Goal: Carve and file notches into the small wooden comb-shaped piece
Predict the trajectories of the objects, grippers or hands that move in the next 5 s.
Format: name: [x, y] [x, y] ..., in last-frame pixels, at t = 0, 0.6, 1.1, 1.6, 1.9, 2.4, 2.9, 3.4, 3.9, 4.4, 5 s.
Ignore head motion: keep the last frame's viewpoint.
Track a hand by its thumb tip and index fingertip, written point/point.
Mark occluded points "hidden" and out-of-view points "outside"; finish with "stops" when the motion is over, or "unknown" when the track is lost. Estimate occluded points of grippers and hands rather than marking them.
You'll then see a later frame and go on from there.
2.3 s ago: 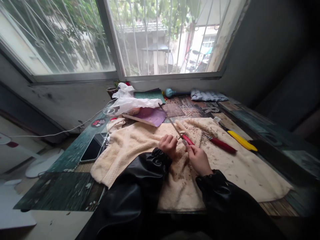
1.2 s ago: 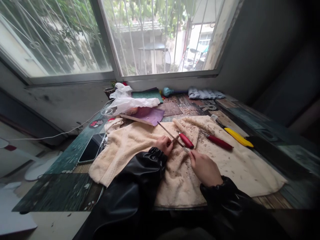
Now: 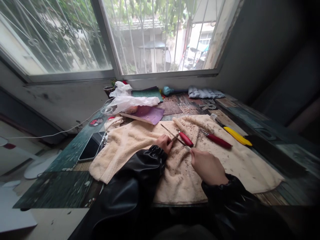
long flat metal file: [178, 140] [178, 137] [183, 138] [179, 140] [181, 142] [181, 143] [173, 135] [177, 137] stops
right hand: [192, 153]/[193, 157] [189, 152]/[190, 156] [198, 157]/[199, 162] [195, 158]/[197, 163] [197, 159]/[199, 164] [196, 161]/[198, 166] [188, 150]/[189, 154] [188, 151]/[189, 156] [186, 150]/[187, 154] [185, 148]/[185, 153] [187, 147]/[187, 152]

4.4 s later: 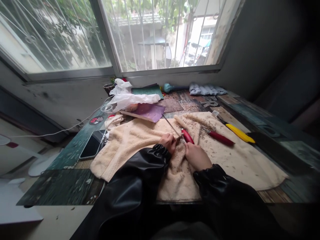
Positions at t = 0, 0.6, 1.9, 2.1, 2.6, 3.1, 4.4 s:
small notched wooden piece: [178, 139] [177, 137] [177, 139] [178, 138] [177, 138] [176, 138] [173, 132]
left hand: [175, 141]/[174, 143] [174, 139]/[171, 142] [176, 140]/[172, 143] [175, 140]/[173, 143] [176, 140]/[173, 142] [176, 139]/[172, 141] [170, 135]/[168, 135]
right hand: [186, 145]/[186, 150] [188, 144]/[188, 150] [184, 143]/[184, 148] [187, 146]/[187, 151] [187, 145]/[186, 150] [191, 150]/[191, 154] [186, 137]/[186, 138]

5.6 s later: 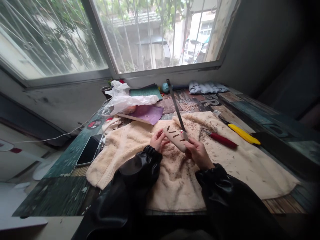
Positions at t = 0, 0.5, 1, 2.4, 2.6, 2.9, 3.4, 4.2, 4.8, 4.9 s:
long flat metal file: [178, 113] [179, 123] [171, 139] [195, 120] [203, 122] [181, 139] [187, 123] [172, 137] [170, 142] [168, 144]
small notched wooden piece: [175, 137] [170, 136] [172, 138] [175, 137] [182, 145] [177, 148] [168, 136] [170, 139] [160, 147] [160, 147]
left hand: [167, 134]/[165, 131] [165, 139]/[162, 137] [166, 143]/[163, 143] [165, 136]/[164, 137] [170, 140]/[168, 140] [172, 142]/[171, 135] [172, 142]/[171, 138] [167, 143]/[165, 142] [155, 131]/[157, 131] [152, 131]/[156, 136]
right hand: [184, 142]/[179, 142] [193, 142]/[192, 148] [185, 153]/[185, 158] [200, 140]/[201, 149] [201, 138]/[203, 148] [181, 151]/[183, 158] [187, 142]/[184, 145] [187, 154]/[189, 158] [178, 159]/[176, 165] [176, 159]/[175, 165]

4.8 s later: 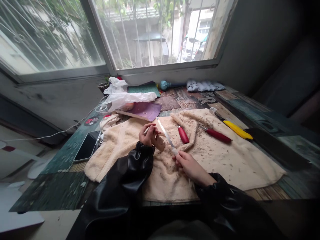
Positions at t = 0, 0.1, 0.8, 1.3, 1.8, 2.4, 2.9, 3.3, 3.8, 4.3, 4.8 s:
small notched wooden piece: [158, 141] [158, 142] [161, 143] [162, 144] [164, 146] [168, 149] [169, 151] [165, 148] [167, 150] [165, 146] [162, 145]
left hand: [154, 126]/[155, 126] [151, 126]/[155, 131] [155, 127]/[162, 137] [159, 130]/[164, 136] [167, 132]/[166, 127] [176, 143]/[170, 148] [171, 141]/[168, 146] [168, 136]/[164, 144] [173, 134]/[167, 142] [167, 129]/[161, 138] [165, 128]/[160, 137]
right hand: [176, 154]/[173, 159] [174, 154]/[172, 159] [172, 153]/[171, 161] [173, 154]/[172, 162] [175, 156]/[174, 164] [176, 155]/[177, 165] [175, 153]/[176, 163] [175, 156]/[176, 165] [176, 155]/[176, 164] [176, 154]/[177, 164] [176, 153]/[175, 161]

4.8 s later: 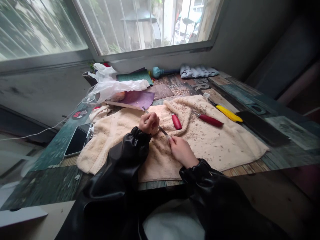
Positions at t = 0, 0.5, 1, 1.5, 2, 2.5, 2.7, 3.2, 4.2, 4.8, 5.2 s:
small notched wooden piece: [154, 132] [158, 136] [158, 134] [160, 134] [158, 133] [159, 136] [156, 134] [161, 137] [156, 130] [153, 130] [156, 132]
left hand: [156, 114]/[153, 125] [159, 117]/[156, 128] [159, 116]/[155, 127] [164, 118]/[158, 128] [161, 116]/[156, 127] [160, 118]/[156, 129] [158, 117]/[155, 128] [163, 121]/[160, 132] [152, 117]/[161, 124] [145, 113]/[147, 125] [157, 116]/[153, 127]
right hand: [170, 139]/[169, 147] [168, 140]/[166, 148] [167, 141]/[165, 148] [168, 138]/[165, 145] [167, 137]/[164, 145] [166, 137]/[163, 143] [168, 139]/[165, 147] [169, 139]/[166, 146] [172, 147]/[173, 157] [169, 145]/[169, 154] [169, 140]/[168, 148]

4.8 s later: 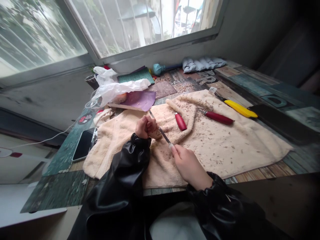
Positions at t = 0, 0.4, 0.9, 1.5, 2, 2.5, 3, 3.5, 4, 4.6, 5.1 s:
long flat metal file: [162, 132] [161, 128] [163, 129] [161, 125] [161, 123] [160, 121] [162, 126] [162, 126] [164, 128] [161, 124] [167, 131]
small notched wooden piece: [155, 133] [158, 135] [158, 134] [161, 134] [164, 141] [162, 135] [161, 135] [163, 138] [167, 144] [166, 142] [166, 138]
left hand: [145, 116]/[148, 127] [158, 118]/[155, 129] [158, 118]/[156, 129] [160, 120]/[157, 131] [162, 124]/[159, 134] [158, 118]/[154, 129] [160, 120]/[156, 130] [164, 123]/[159, 133] [168, 128]/[163, 137] [166, 127]/[161, 136] [166, 122]/[160, 131]
right hand: [173, 148]/[174, 158] [173, 142]/[173, 151] [173, 142]/[173, 152] [173, 142]/[171, 148] [171, 140]/[168, 146] [171, 140]/[168, 146] [171, 139]/[169, 146] [171, 136]/[169, 144] [173, 139]/[172, 147] stops

